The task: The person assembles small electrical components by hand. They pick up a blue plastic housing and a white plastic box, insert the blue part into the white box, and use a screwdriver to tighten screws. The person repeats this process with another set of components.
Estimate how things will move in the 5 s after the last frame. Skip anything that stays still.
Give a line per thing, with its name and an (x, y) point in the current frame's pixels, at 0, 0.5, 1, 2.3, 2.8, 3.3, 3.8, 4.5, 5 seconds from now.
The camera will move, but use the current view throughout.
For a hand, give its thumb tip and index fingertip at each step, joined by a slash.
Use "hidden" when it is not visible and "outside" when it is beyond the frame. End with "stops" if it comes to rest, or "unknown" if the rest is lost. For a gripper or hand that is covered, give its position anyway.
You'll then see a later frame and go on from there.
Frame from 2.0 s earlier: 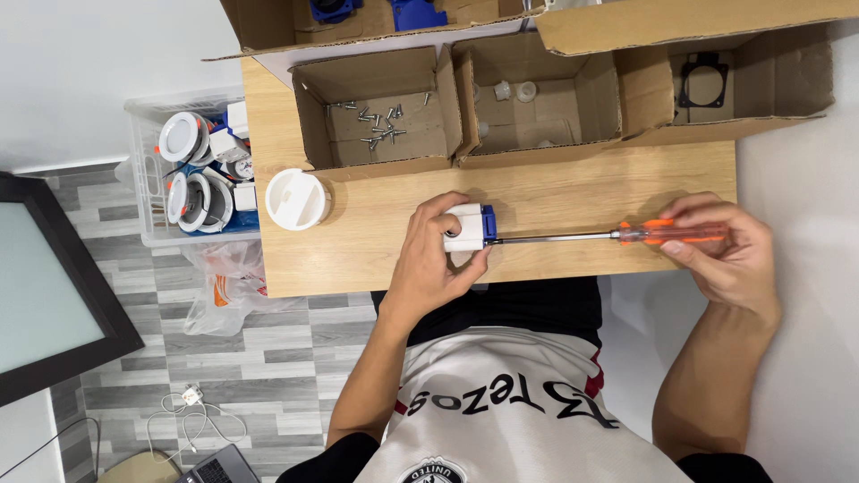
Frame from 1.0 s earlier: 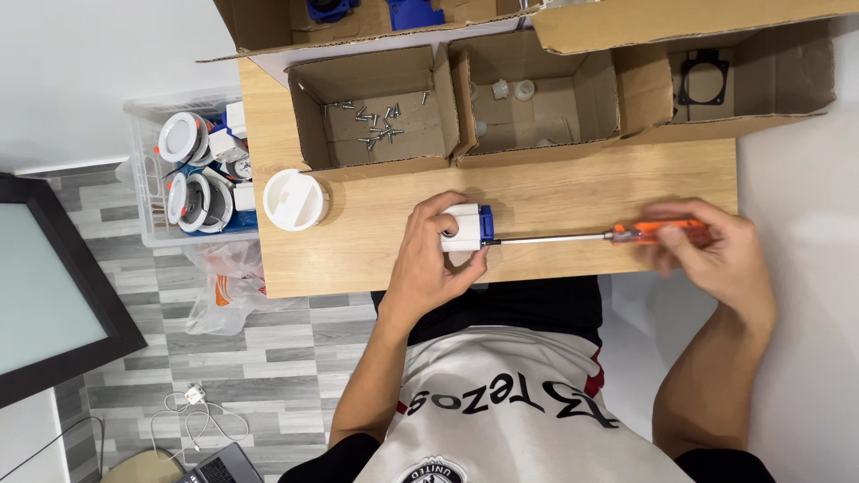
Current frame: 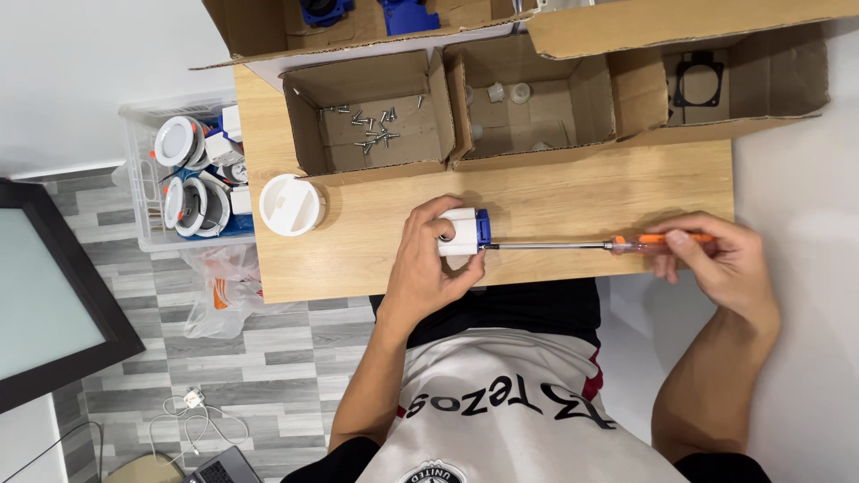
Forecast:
orange-handled screwdriver: (623, 244) (628, 243) (627, 244) (633, 245) (643, 244) (647, 238) (659, 229) (647, 230) (642, 239)
left hand: (479, 250)/(449, 236) (479, 251)/(451, 235) (479, 251)/(451, 235) (481, 251)/(451, 235) (492, 264)/(474, 233) (423, 208)/(432, 217) (469, 245)/(462, 203) (496, 257)/(490, 212) (503, 263)/(492, 224)
right hand: (669, 236)/(653, 232) (664, 257)/(685, 248) (667, 249)/(668, 233) (665, 257)/(673, 239) (684, 256)/(695, 239) (689, 251)/(702, 234) (709, 237)/(720, 219) (705, 225)/(711, 221) (701, 230)/(707, 229)

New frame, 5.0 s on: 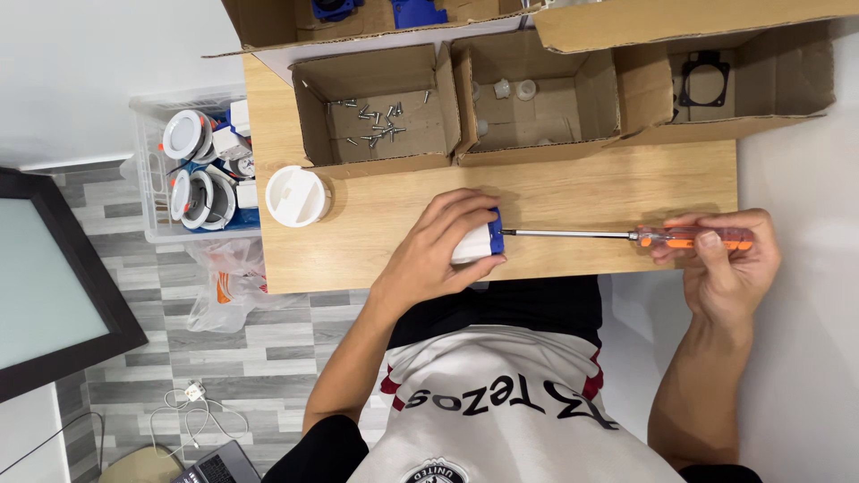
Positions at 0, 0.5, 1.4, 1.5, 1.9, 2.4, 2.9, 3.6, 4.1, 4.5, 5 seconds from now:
orange-handled screwdriver: (644, 236) (634, 240) (627, 238) (627, 238) (626, 243) (628, 234) (630, 238) (629, 238) (627, 241) (630, 243) (628, 249)
right hand: (703, 228)/(710, 228) (689, 225)/(690, 230) (661, 251)/(670, 251) (656, 253)/(671, 248) (668, 230)/(661, 223) (679, 240)/(674, 213) (665, 252)/(677, 233) (662, 255)/(677, 237) (671, 237)/(662, 228) (667, 258)/(684, 247) (673, 234)/(659, 242)

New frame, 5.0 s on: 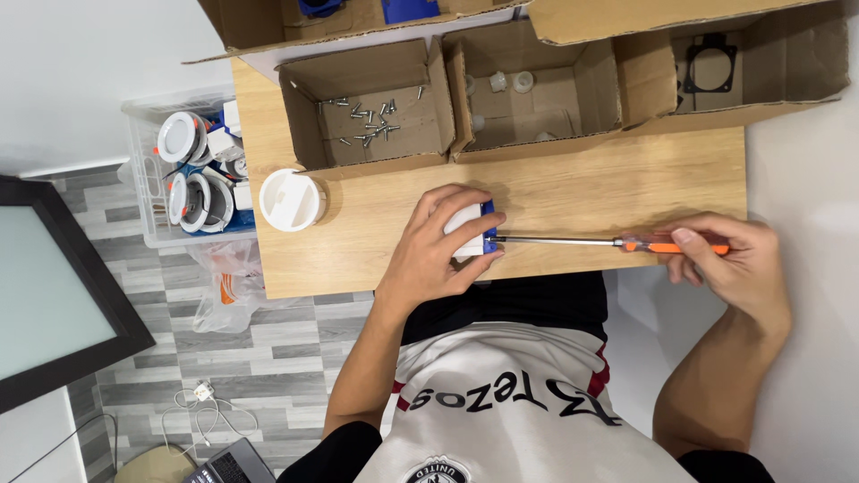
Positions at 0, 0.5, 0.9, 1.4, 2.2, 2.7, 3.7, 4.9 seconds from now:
orange-handled screwdriver: (631, 243) (634, 232) (632, 238) (634, 242) (648, 234) (659, 231) (648, 230) (639, 237)
small silver screw: (491, 239) (493, 236) (492, 238) (494, 238) (512, 232) (427, 124) hidden hidden
left hand: (502, 246)/(500, 217) (503, 246)/(500, 217) (503, 246)/(500, 219) (503, 246)/(500, 217) (507, 237)/(511, 228) (410, 140)/(421, 145) (501, 239)/(493, 215) (500, 249)/(497, 231)
right hand: (677, 227)/(663, 236) (670, 258)/(684, 227) (669, 250)/(670, 230) (674, 246)/(670, 233) (693, 255)/(714, 246) (704, 257)/(728, 245) (716, 231)/(721, 223) (686, 252)/(703, 240)

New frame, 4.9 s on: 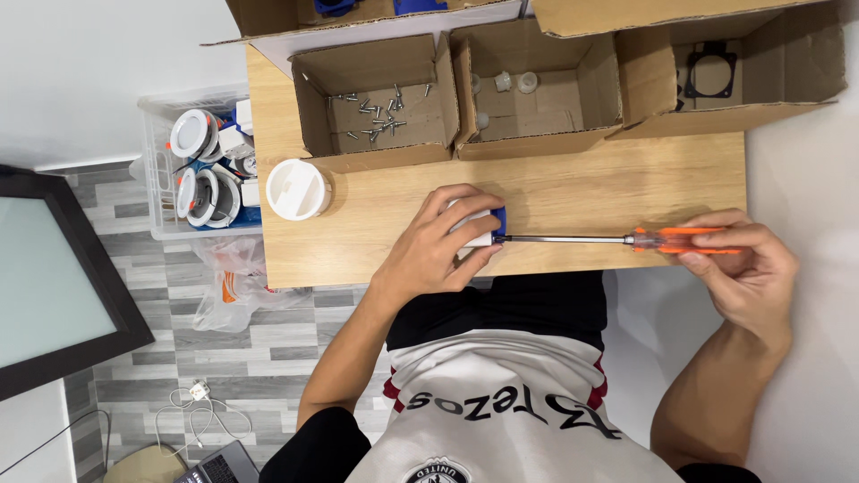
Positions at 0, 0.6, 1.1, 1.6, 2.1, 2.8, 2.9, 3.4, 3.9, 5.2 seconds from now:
orange-handled screwdriver: (639, 240) (639, 247) (639, 243) (640, 245) (638, 250) (641, 250) (642, 247) (641, 249) (642, 252) (676, 247)
left hand: (499, 244)/(497, 226) (499, 246)/(498, 229) (500, 246)/(499, 229) (499, 245)/(498, 229) (499, 245)/(498, 230) (500, 246)/(507, 229) (499, 245)/(508, 228) (502, 244)/(509, 230) (497, 247)/(499, 239) (492, 228)/(487, 221)
right hand: (685, 255)/(702, 243) (685, 248)/(685, 238) (670, 267)/(685, 220) (675, 264)/(695, 247) (682, 255)/(682, 241) (683, 254)/(684, 239) (678, 262)/(692, 248) (674, 262)/(678, 246) (678, 254)/(680, 241) (718, 265)/(742, 249)

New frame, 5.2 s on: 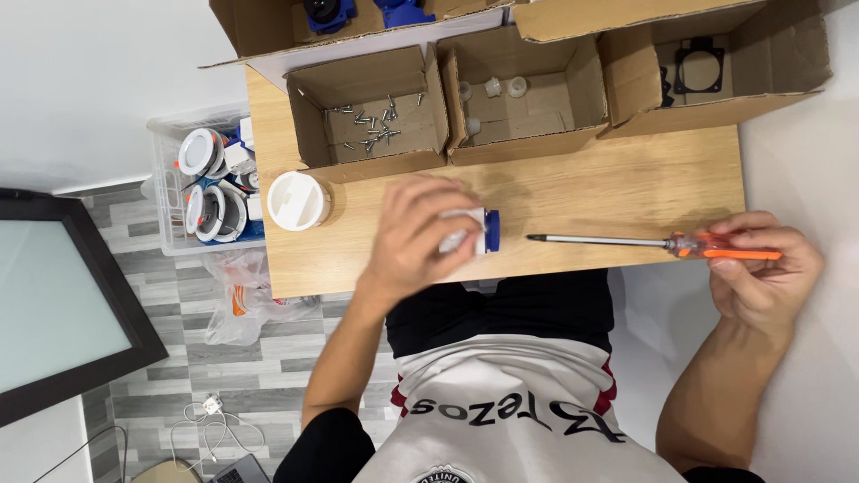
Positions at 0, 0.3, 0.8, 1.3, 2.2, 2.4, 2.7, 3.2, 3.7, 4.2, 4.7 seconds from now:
orange-handled screwdriver: (672, 244) (654, 230) (659, 222) (651, 225) (635, 239) (635, 240) (628, 243) stops
small silver screw: hidden (414, 122) (392, 142) (392, 142) (392, 142) (392, 142) hidden hidden hidden hidden hidden
left hand: (483, 231)/(478, 224) (414, 128)/(404, 128) (497, 263)/(491, 205) (494, 246)/(486, 210) (488, 247)/(486, 225) (488, 247)/(489, 225) (487, 248)/(490, 230) stops
right hand: (714, 260)/(737, 243) (700, 251)/(717, 231) (703, 246)/(724, 228) (721, 234)/(724, 222) (704, 234)/(698, 227) (704, 235)/(698, 228) (700, 234)/(677, 235) (672, 250)/(668, 231) (660, 260)/(662, 229) (660, 258)/(671, 244) (668, 238)/(662, 232)

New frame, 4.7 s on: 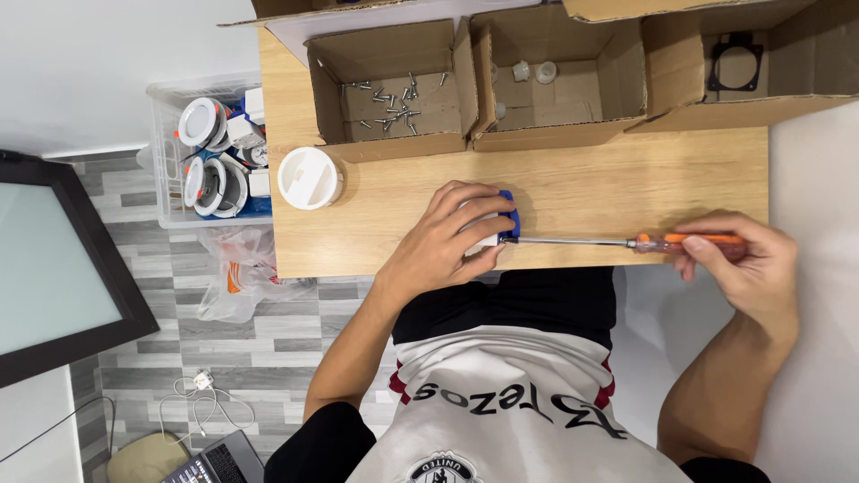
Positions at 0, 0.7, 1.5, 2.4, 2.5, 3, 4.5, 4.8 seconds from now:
orange-handled screwdriver: (643, 243) (645, 244) (644, 244) (647, 244) (647, 244) (649, 246) (641, 202) (634, 196)
left hand: (505, 243)/(511, 225) (504, 242)/(511, 224) (503, 242)/(511, 226) (505, 244)/(506, 229) (503, 244)/(506, 231) (500, 237)/(504, 238) (445, 137)/(434, 130) (483, 206)/(478, 195)
right hand: (688, 238)/(682, 233) (688, 240)/(683, 231) (689, 243)/(686, 228) (677, 264)/(705, 247) (678, 269)/(700, 234) (689, 261)/(707, 250) (668, 224)/(691, 213) (658, 216)/(677, 201)

